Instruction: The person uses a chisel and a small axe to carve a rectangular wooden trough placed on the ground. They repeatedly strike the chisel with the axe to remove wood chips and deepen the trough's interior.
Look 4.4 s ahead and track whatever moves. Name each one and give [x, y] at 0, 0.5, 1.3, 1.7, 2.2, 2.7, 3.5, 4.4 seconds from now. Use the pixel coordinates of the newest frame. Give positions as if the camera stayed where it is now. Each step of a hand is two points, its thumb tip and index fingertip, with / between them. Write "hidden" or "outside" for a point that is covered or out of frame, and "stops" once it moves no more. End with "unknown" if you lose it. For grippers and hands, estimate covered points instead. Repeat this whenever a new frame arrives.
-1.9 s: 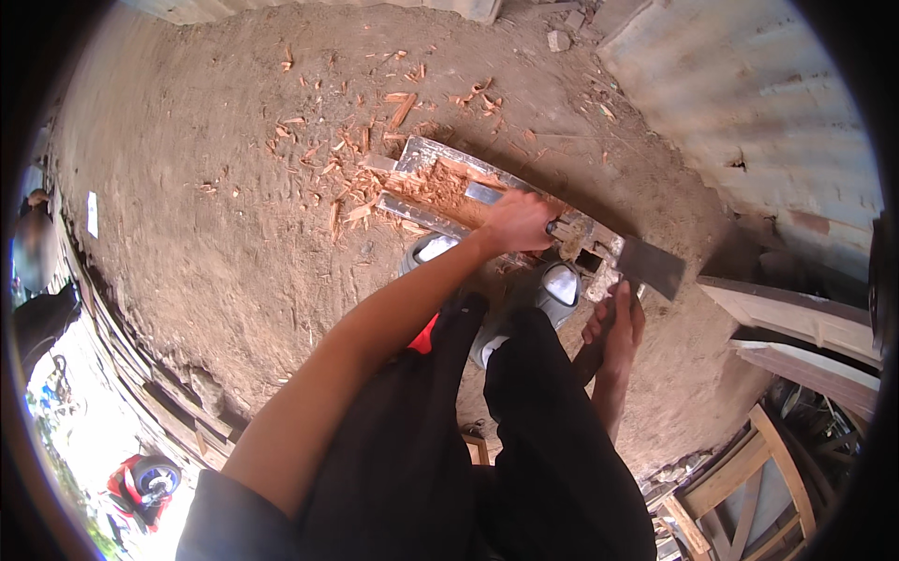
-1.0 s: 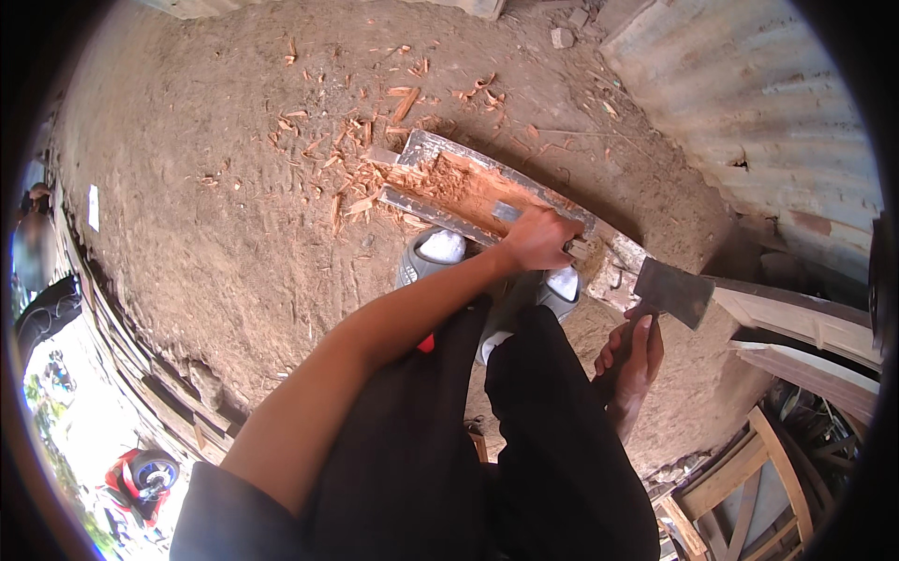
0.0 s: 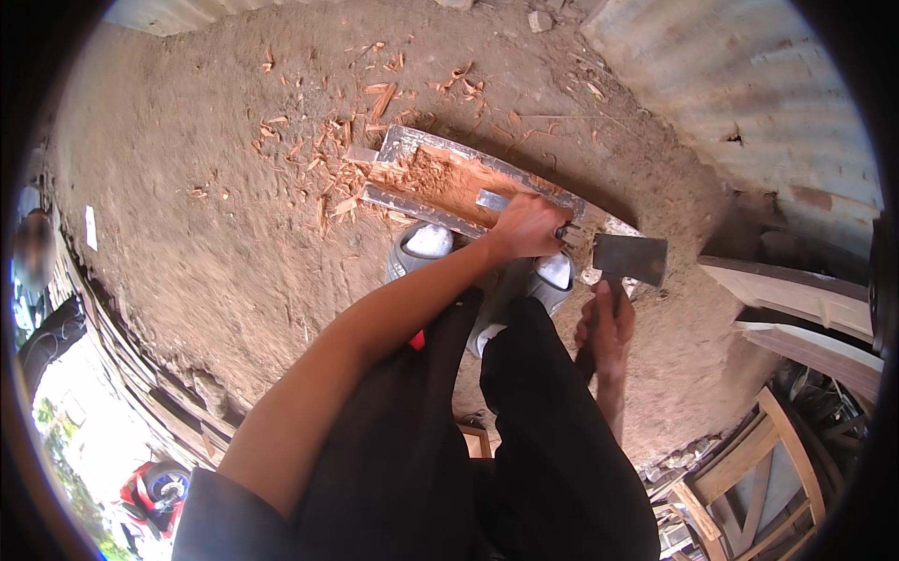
chisel with frayed wooden handle: [549, 224] [548, 221] [535, 219] [537, 210] stops
small axe with dark handle: [621, 276] [645, 283] [601, 270] [644, 283] [613, 267] [616, 278] [614, 278] [657, 293]
left hand: [555, 242]/[561, 225] [556, 235]/[560, 219] [542, 232]/[545, 218] [541, 224]/[551, 205] [544, 229]/[553, 210] [538, 224]/[549, 206] [554, 236]/[557, 217] [546, 227]/[555, 210]
right hand: [608, 284]/[596, 289] [614, 281]/[601, 287] [594, 283]/[584, 287] [635, 288]/[614, 289] [602, 280]/[593, 285] [586, 281]/[576, 289] [603, 289]/[594, 291] [624, 291]/[614, 286]

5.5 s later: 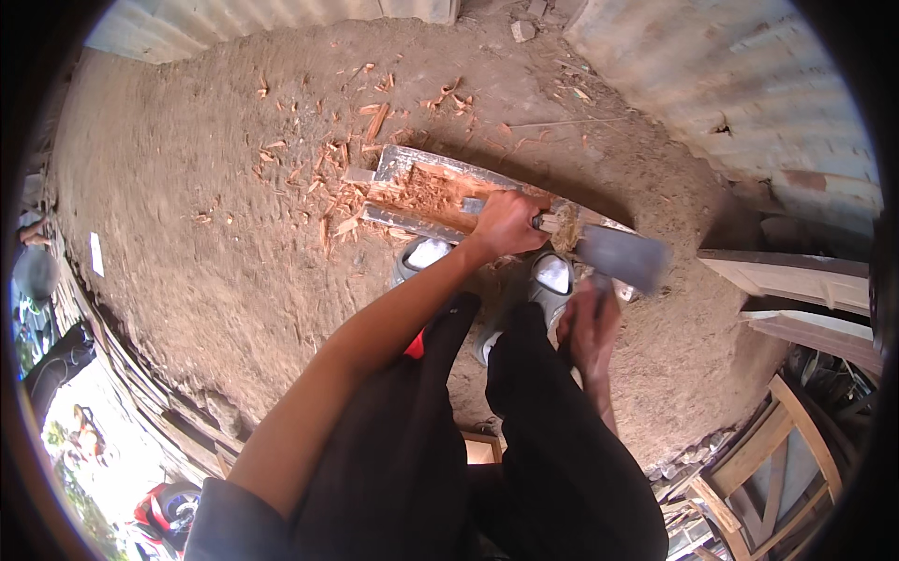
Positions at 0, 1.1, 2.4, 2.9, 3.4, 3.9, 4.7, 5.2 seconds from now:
chisel with frayed wooden handle: [532, 220] [520, 225] [493, 214] [414, 230] [403, 211] [356, 196] [410, 181] [372, 170]
small axe with dark handle: [608, 275] [597, 270] [569, 262] [599, 285] [586, 284] [594, 294] stops
left hand: [540, 230]/[541, 212] [528, 234]/[532, 219] [497, 229]/[499, 208] [454, 240]/[445, 220] [437, 207]/[435, 204] [365, 182]/[360, 203] [427, 173]/[428, 175] [377, 151]/[379, 165]
right hand: [599, 280]/[589, 291] [589, 279]/[575, 287] [553, 277]/[548, 285] [586, 296]/[577, 302] [584, 301]/[572, 308] stops

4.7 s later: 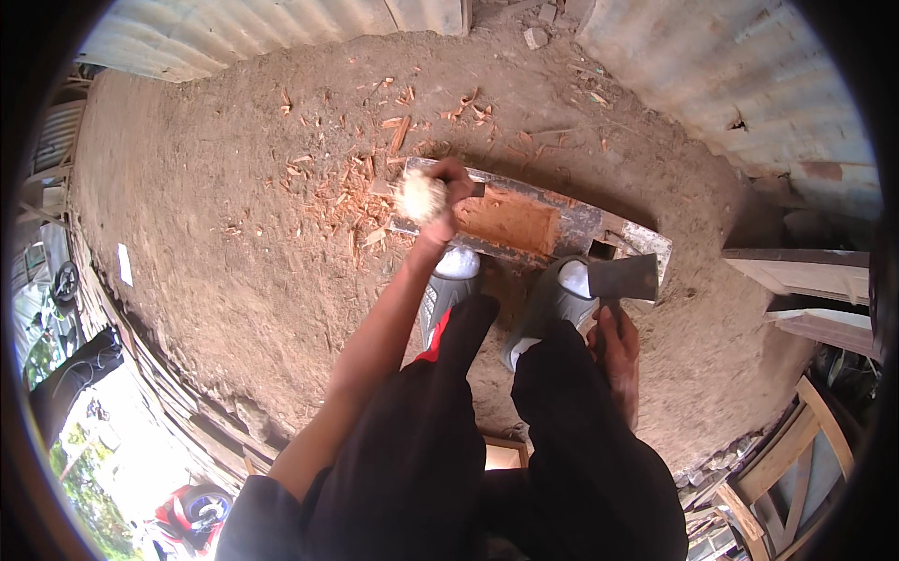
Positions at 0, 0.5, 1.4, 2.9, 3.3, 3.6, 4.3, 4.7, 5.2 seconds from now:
chisel with frayed wooden handle: [440, 191] [402, 181] [384, 196] [497, 228] [525, 255] [518, 229] [572, 305] [518, 256] [567, 248]
small axe with dark handle: [614, 296] [615, 298] [614, 299] [621, 302] [618, 302] [619, 302] [617, 302] [616, 301] [627, 310]
left hand: [456, 183]/[457, 186] [406, 163]/[408, 176] [402, 177]/[403, 191] [525, 250]/[516, 227] [548, 269]/[548, 243] [540, 250]/[535, 229] [573, 306]/[577, 285] [547, 269]/[537, 250] [587, 253]/[573, 242]
right hand: [606, 307]/[595, 316] [609, 310]/[596, 319] [608, 312]/[596, 322] [618, 315]/[604, 325] [616, 313]/[604, 323] [617, 313]/[602, 324] [614, 313]/[601, 325] [616, 314]/[600, 325] [624, 320]/[608, 329]

